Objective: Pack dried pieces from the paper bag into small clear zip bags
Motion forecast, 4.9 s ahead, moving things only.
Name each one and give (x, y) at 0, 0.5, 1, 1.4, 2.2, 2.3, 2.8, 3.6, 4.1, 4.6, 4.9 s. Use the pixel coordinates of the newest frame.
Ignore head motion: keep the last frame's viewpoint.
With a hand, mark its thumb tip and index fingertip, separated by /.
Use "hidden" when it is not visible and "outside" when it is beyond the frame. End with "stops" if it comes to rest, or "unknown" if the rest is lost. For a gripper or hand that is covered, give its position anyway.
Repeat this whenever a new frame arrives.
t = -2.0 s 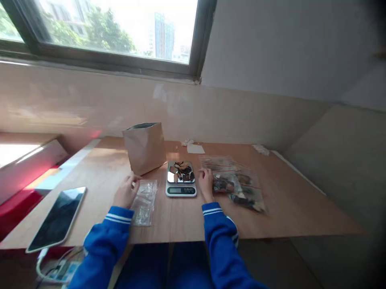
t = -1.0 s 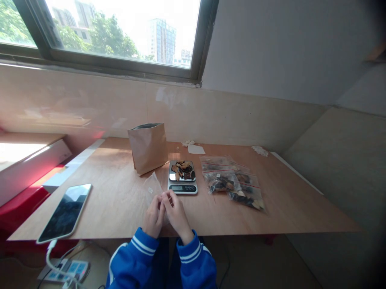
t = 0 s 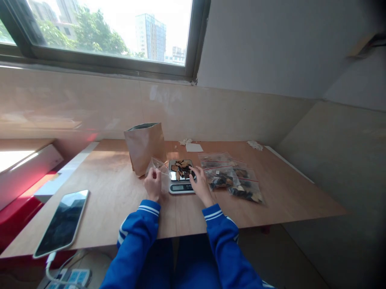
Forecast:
bunch of dried pieces: (182, 169) (182, 169) (182, 169) (182, 169) (165, 167) (164, 167) (173, 166) (181, 168) (165, 167) (160, 169) (183, 165)
right hand: (192, 175)/(190, 167) (189, 174)/(193, 164) (191, 173)/(192, 169) (193, 172)/(193, 171) (164, 168)/(161, 166) (164, 170)/(160, 164) (176, 164)/(172, 162) (181, 173)/(178, 169) (164, 160)/(162, 161) (158, 163)/(156, 161) (161, 164)/(162, 174)

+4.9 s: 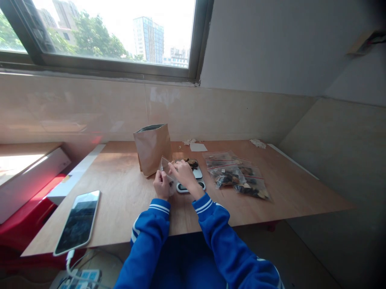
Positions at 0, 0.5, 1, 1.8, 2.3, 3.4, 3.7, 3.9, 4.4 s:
bunch of dried pieces: (191, 165) (187, 166) (187, 166) (173, 166) (167, 164) (185, 165) (179, 165) (170, 174) (170, 175)
right hand: (170, 164)/(171, 174) (189, 167)/(189, 160) (194, 166)/(193, 164) (170, 168)/(170, 166) (164, 164)/(166, 156) (186, 169)/(181, 166) (179, 163)/(175, 161) (173, 167)/(168, 169) (172, 167)/(168, 166)

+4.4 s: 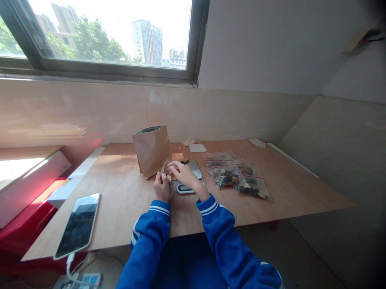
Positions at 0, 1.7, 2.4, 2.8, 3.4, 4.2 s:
small clear zip bag: (168, 179) (169, 176) (166, 176) (168, 180) (190, 193) (189, 196)
bunch of dried pieces: (169, 177) (170, 177) (166, 176) (171, 185) (190, 196) (189, 199)
left hand: (163, 174)/(165, 181) (161, 173)/(163, 182) (159, 174)/(161, 183) (163, 178)/(165, 187) (173, 182)/(176, 183) (173, 185)/(171, 184)
right hand: (171, 168)/(167, 167) (181, 159)/(179, 156) (173, 173)/(174, 165) (178, 185)/(174, 179) (210, 182)/(202, 181) (210, 185)/(205, 184)

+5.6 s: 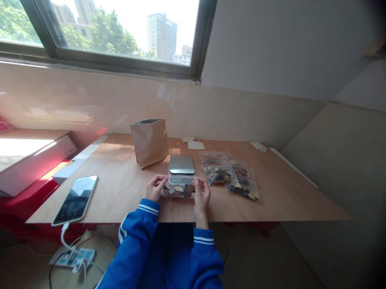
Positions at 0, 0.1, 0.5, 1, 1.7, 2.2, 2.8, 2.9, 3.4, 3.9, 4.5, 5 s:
small clear zip bag: (179, 187) (178, 187) (178, 188) (178, 189) (177, 191) (177, 192) (175, 192) (175, 192) (174, 192) (174, 191) (187, 192) (221, 183)
bunch of dried pieces: (179, 190) (178, 190) (178, 191) (178, 192) (178, 194) (176, 195) (175, 195) (174, 196) (173, 195) (174, 194) (188, 196) (219, 190)
left hand: (168, 178)/(167, 178) (167, 178)/(166, 178) (168, 178)/(167, 178) (171, 180)/(170, 179) (174, 182)/(173, 182) (176, 183)/(175, 185) (176, 184)/(176, 184) (176, 184)/(176, 184) (174, 182)/(176, 184) (166, 176)/(170, 181) (157, 175)/(168, 179) (163, 176)/(171, 185)
right hand: (196, 179)/(195, 179) (195, 179)/(195, 179) (192, 180)/(191, 179) (192, 181)/(191, 180) (187, 183)/(186, 182) (184, 185)/(182, 184) (179, 184)/(178, 184) (178, 184)/(177, 184) (180, 184)/(178, 185) (188, 179)/(181, 182) (214, 178)/(199, 187) (226, 173)/(228, 167)

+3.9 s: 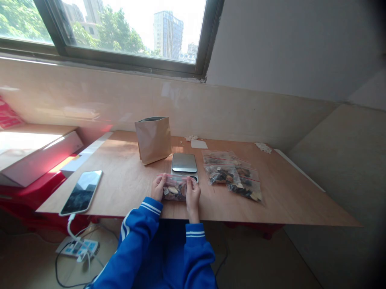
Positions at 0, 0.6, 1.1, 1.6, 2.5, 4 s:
small clear zip bag: (175, 189) (188, 190) (222, 182) (226, 185) (226, 185) (182, 177)
bunch of dried pieces: (175, 191) (189, 194) (221, 189) (227, 189) (227, 189) (182, 177)
left hand: (168, 174)/(172, 178) (159, 173)/(170, 177) (165, 174)/(173, 182) (151, 173)/(138, 168) (146, 162)/(144, 156) (155, 192)/(162, 198)
right hand: (189, 178)/(183, 180) (216, 177)/(200, 186) (228, 173)/(230, 167) (219, 180)/(215, 174) (221, 181)/(215, 176) (188, 176)/(184, 169)

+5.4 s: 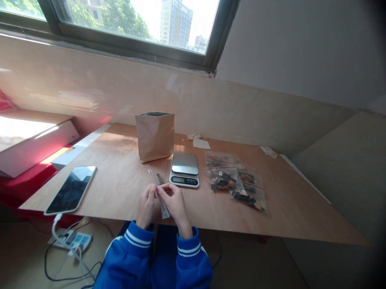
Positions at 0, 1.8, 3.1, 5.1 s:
small clear zip bag: (160, 193) (153, 164) (158, 169) (161, 167)
bunch of dried pieces: (162, 197) (153, 165) (153, 164) (145, 117)
left hand: (155, 184)/(154, 197) (150, 160)/(158, 158) (150, 164)/(154, 159) (148, 163)/(162, 161)
right hand: (157, 187)/(156, 191) (162, 161)/(154, 158) (148, 166)/(152, 165) (142, 116)/(147, 117)

